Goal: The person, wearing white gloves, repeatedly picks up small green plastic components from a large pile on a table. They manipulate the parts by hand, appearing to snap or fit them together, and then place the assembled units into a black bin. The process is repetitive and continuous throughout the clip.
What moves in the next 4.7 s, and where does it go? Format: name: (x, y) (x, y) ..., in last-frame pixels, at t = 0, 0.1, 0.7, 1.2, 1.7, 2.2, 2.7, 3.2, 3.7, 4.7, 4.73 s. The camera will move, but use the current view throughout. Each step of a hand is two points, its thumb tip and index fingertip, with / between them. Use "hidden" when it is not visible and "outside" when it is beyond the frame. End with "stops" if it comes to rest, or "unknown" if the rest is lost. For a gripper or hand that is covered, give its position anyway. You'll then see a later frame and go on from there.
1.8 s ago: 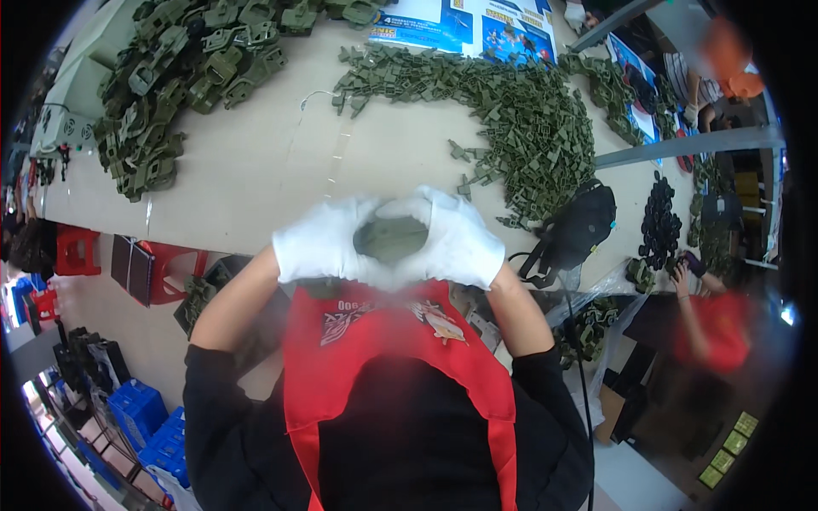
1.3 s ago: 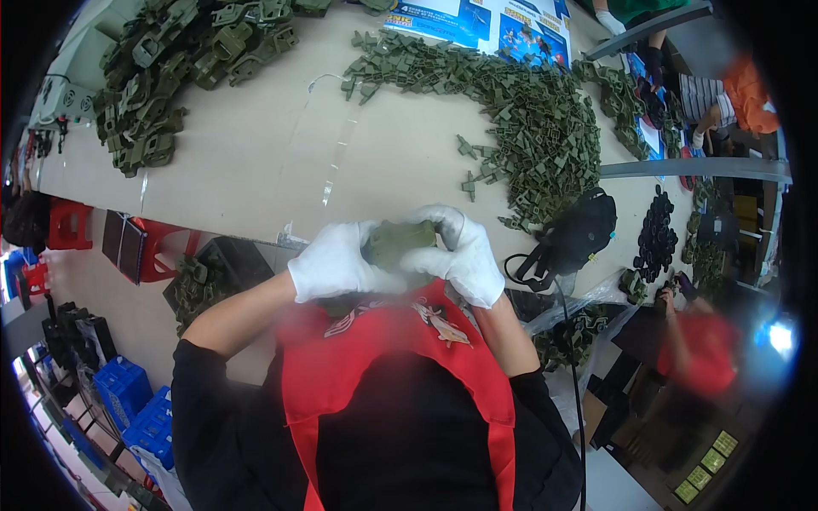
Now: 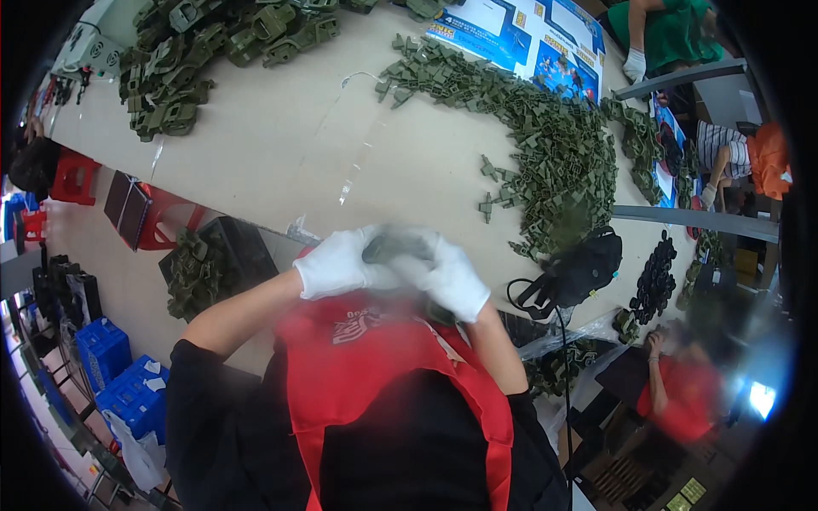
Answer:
green toy vehicle body: (399, 255) (402, 263) (394, 261) (502, 187) (493, 199) (515, 169) (580, 173) (625, 179) stops
green toy vehicle body shell: hidden hidden hidden hidden hidden hidden (254, 36) (290, 20) (393, 112) (386, 190) (384, 189)
left hand: (392, 281)/(392, 233) (396, 283)/(396, 234) (385, 283)/(382, 228) (438, 200)/(427, 134) (453, 249)/(442, 198) (444, 204)/(435, 170) (295, 45)/(252, 46) (273, 27)/outside (356, 110)/(367, 79) (389, 227)/(400, 166) (376, 219)/(396, 166)
right hand: (399, 262)/(399, 235) (405, 262)/(402, 236) (391, 289)/(395, 249) (463, 199)/(471, 170) (496, 220)/(509, 165) (557, 177)/(556, 169) (623, 183)/(614, 178) (483, 194)/(487, 182) (474, 164)/(455, 151) (431, 234)/(425, 215) (440, 232)/(429, 217)

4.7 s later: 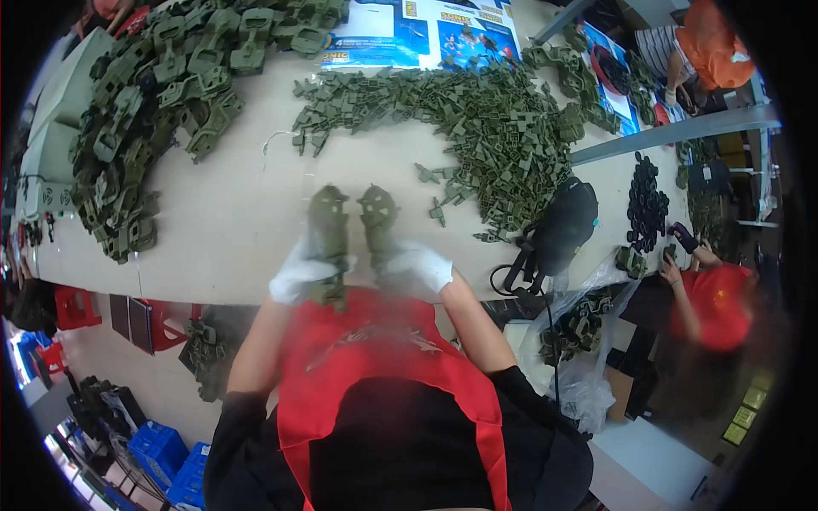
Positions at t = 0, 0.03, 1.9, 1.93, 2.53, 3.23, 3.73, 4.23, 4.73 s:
green toy vehicle body shell: (327, 243) (325, 243) (355, 253) (356, 253) (350, 249) (310, 239) (310, 256) (314, 263) (306, 245)
flat green toy chassis plate: (380, 230) (390, 232) (373, 210) (373, 210) (373, 210) (373, 210) (373, 210) (373, 210) (364, 222)
left hand: (340, 276)/(334, 213) (325, 275)/(331, 214) (375, 269)/(357, 235) (375, 270)/(357, 236) (368, 270)/(355, 225) (322, 239)/(321, 227) (332, 275)/(335, 253) (324, 266)/(332, 251) (264, 255)/(310, 219)
right hand: (389, 261)/(380, 242) (396, 256)/(385, 244) (383, 239)/(387, 235) (384, 238)/(388, 235) (371, 239)/(373, 222) (374, 274)/(371, 265) (360, 286)/(362, 276) (347, 288)/(353, 283) (371, 212)/(365, 191)

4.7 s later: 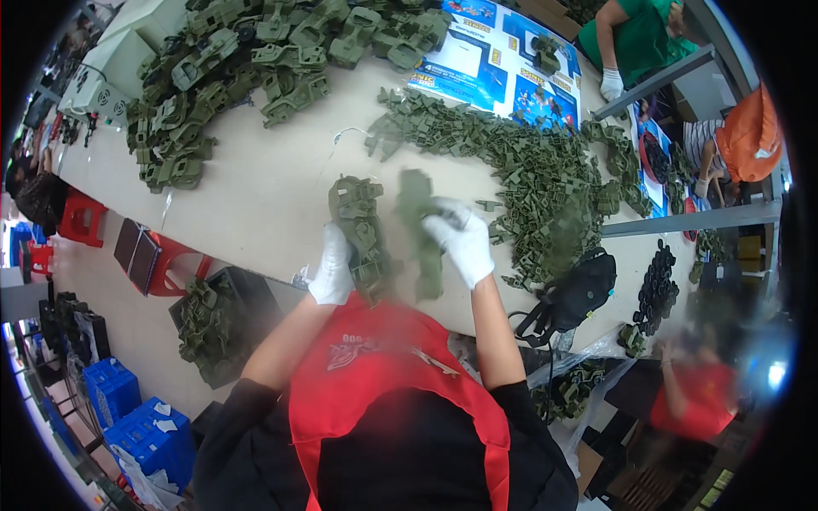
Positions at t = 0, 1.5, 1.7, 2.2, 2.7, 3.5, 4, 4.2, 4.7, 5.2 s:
green toy vehicle body shell: (362, 234) (352, 234) (394, 270) (404, 300) (408, 288) (391, 294) (391, 291) (388, 294) (441, 247) (462, 285)
flat green toy chassis plate: (421, 230) (390, 257) hidden hidden hidden hidden hidden hidden hidden hidden
left hand: (323, 228)/(369, 213) (370, 236)/(374, 205) (376, 335)/(369, 323) (400, 330)/(392, 285) (383, 308)/(376, 243) (390, 316)/(387, 274) (393, 312)/(388, 275) (389, 313)/(388, 276) (405, 242)/(389, 180) (435, 319)/(436, 279)
right hand: (429, 224)/(428, 204) (392, 263)/(401, 239) (412, 298)/(427, 251) (418, 314)/(418, 277) (441, 281)/(440, 260) (392, 302)/(390, 273) (393, 302)/(389, 276) (387, 341)/(388, 272) (422, 256)/(432, 226) (496, 271)/(500, 231)

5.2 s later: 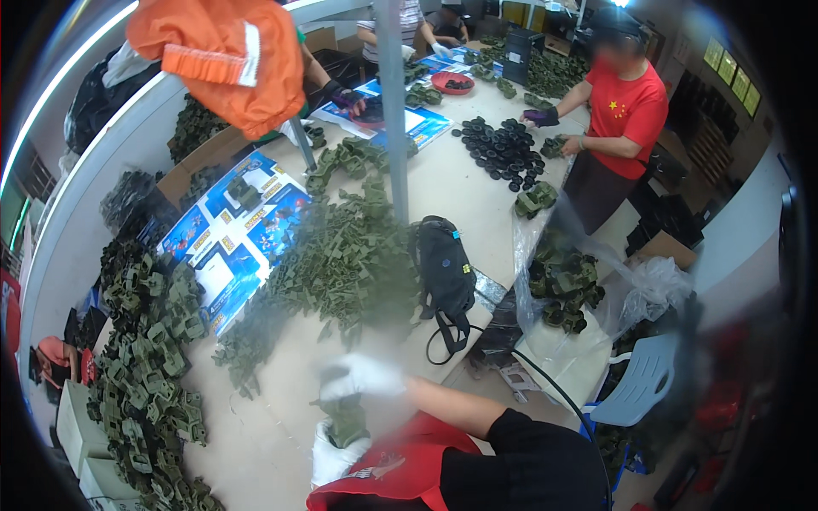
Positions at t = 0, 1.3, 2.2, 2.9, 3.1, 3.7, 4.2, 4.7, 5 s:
green toy vehicle body shell: (343, 415) (368, 415) (374, 414) (323, 414) (316, 303) hidden hidden hidden hidden
green toy vehicle body shell: hidden hidden hidden hidden hidden (195, 413) (209, 413) (265, 393) (273, 411)
green toy vehicle body: hidden hidden hidden hidden hidden hidden (183, 412) (268, 436) (268, 436)
left hand: (366, 441)/(342, 422) (382, 422)/(376, 407) (386, 419)/(378, 411) (321, 418)/(331, 413) (312, 429)/(323, 422) (212, 444)/(200, 452) (233, 435)/(222, 430) (305, 421)/(286, 405) (288, 412)/(282, 400)
right hand: (325, 400)/(312, 368) (349, 419)/(334, 385) (352, 418)/(348, 397) (337, 410)/(343, 420) (326, 299)/(324, 305) (372, 355)/(372, 357) (315, 424)/(319, 412) (300, 413)/(294, 384) (317, 441)/(290, 418)

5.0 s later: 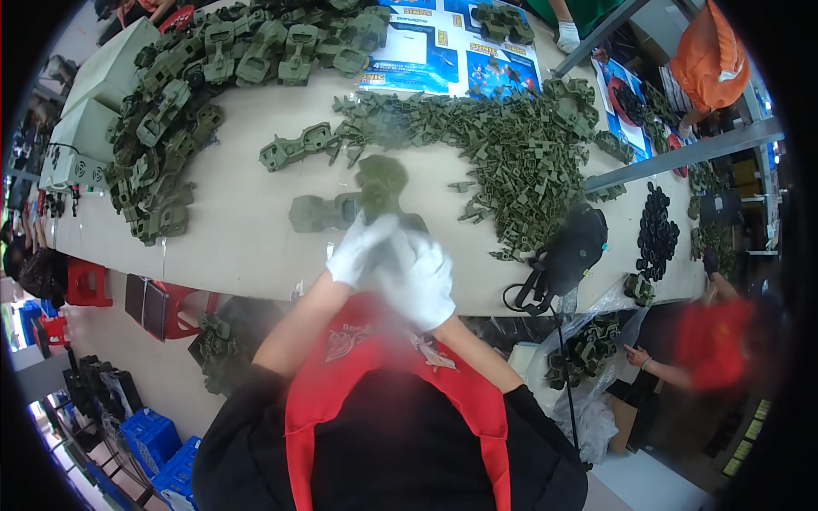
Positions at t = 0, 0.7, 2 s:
green toy vehicle body shell: (383, 204) (351, 230) (376, 233)
flat green toy chassis plate: hidden (410, 230) (395, 208)
left hand: (393, 219)/(380, 197) (344, 264)/(359, 226) (402, 252)/(377, 202)
right hand: (388, 268)/(395, 229) (406, 259)/(418, 242) (401, 229)/(407, 223)

